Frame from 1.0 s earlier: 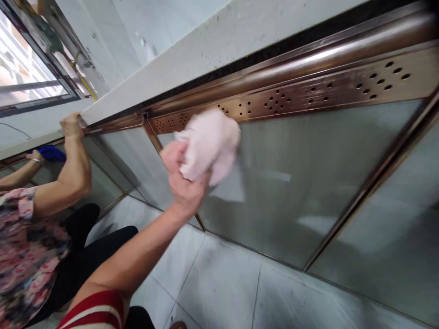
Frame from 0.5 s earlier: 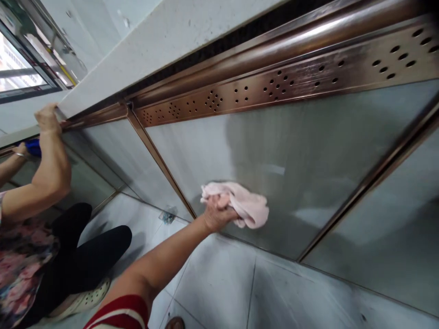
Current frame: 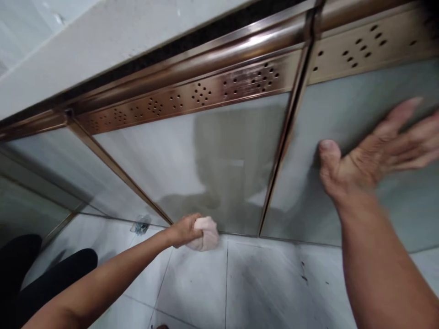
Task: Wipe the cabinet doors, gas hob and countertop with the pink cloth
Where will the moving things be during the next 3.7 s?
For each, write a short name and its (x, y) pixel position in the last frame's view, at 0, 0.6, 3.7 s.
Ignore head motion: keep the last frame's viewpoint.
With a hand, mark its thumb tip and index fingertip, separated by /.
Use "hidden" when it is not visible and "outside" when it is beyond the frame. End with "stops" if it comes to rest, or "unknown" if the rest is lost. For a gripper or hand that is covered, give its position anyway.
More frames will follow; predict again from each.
pink cloth: (205, 233) (277, 183) (266, 216)
left hand: (199, 232)/(206, 224) (278, 193)/(280, 188) (257, 183)/(269, 188)
right hand: (321, 147)/(415, 102) (328, 142)/(419, 101) (246, 228)/(256, 171)

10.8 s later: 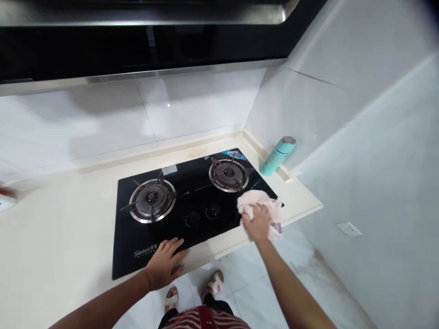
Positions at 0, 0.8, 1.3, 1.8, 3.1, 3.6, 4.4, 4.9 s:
pink cloth: (259, 210) (194, 243) (199, 244) (124, 278) (171, 229) (189, 190) (199, 195) (209, 195)
left hand: (181, 266)/(186, 252) (213, 270)/(217, 243) (221, 257)/(221, 244) (124, 287)/(124, 265) (186, 213)/(191, 207) (195, 180)/(195, 173) (213, 197)/(217, 191) (223, 199)/(222, 194)
right hand: (245, 214)/(249, 207) (240, 231)/(241, 224) (241, 224)/(248, 216) (243, 227)/(250, 218) (240, 223)/(247, 217) stops

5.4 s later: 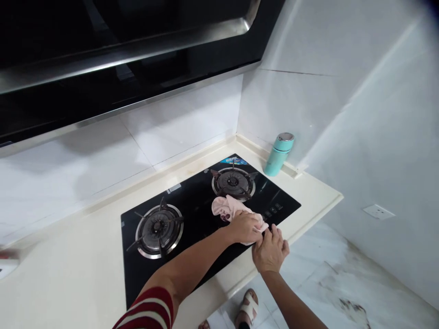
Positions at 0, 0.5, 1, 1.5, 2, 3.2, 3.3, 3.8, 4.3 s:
pink cloth: (237, 214) (244, 219) (239, 214) (234, 208) hidden (217, 298) (223, 303) (197, 199) (203, 218)
left hand: (258, 231)/(258, 230) (236, 218)/(236, 207) unknown
right hand: (260, 237)/(264, 228) (260, 237)/(264, 228) (260, 235)/(265, 226) (260, 236)/(264, 226) (279, 233)/(280, 223) (217, 292)/(218, 282) (224, 286)/(225, 274) (193, 187)/(195, 179) (208, 223)/(201, 216)

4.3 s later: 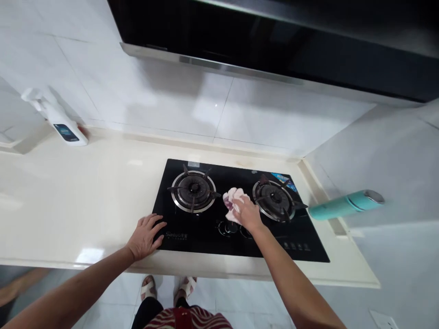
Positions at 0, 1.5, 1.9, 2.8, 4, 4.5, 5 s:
pink cloth: (234, 203) (227, 182) (214, 173) hidden (247, 253) (235, 251) (229, 246)
right hand: (236, 210)/(232, 200) (224, 180)/(222, 174) (211, 174)/(207, 168) unknown

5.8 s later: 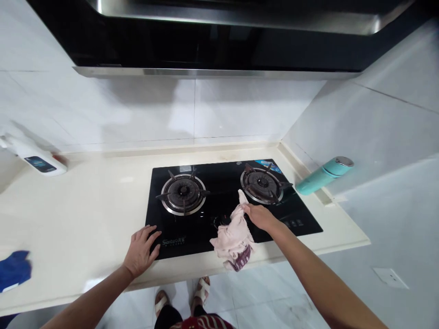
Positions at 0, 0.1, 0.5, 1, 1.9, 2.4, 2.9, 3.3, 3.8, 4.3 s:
pink cloth: (234, 238) (236, 238) (232, 238) (231, 241) (274, 229) (221, 245) (206, 229) (212, 217) (217, 206) (184, 230)
right hand: (243, 205)/(244, 209) (241, 202)/(243, 208) (231, 216)/(227, 213) (227, 262)/(229, 225) (260, 221)/(264, 213) (217, 253)/(220, 240) (220, 216)/(232, 206) unknown

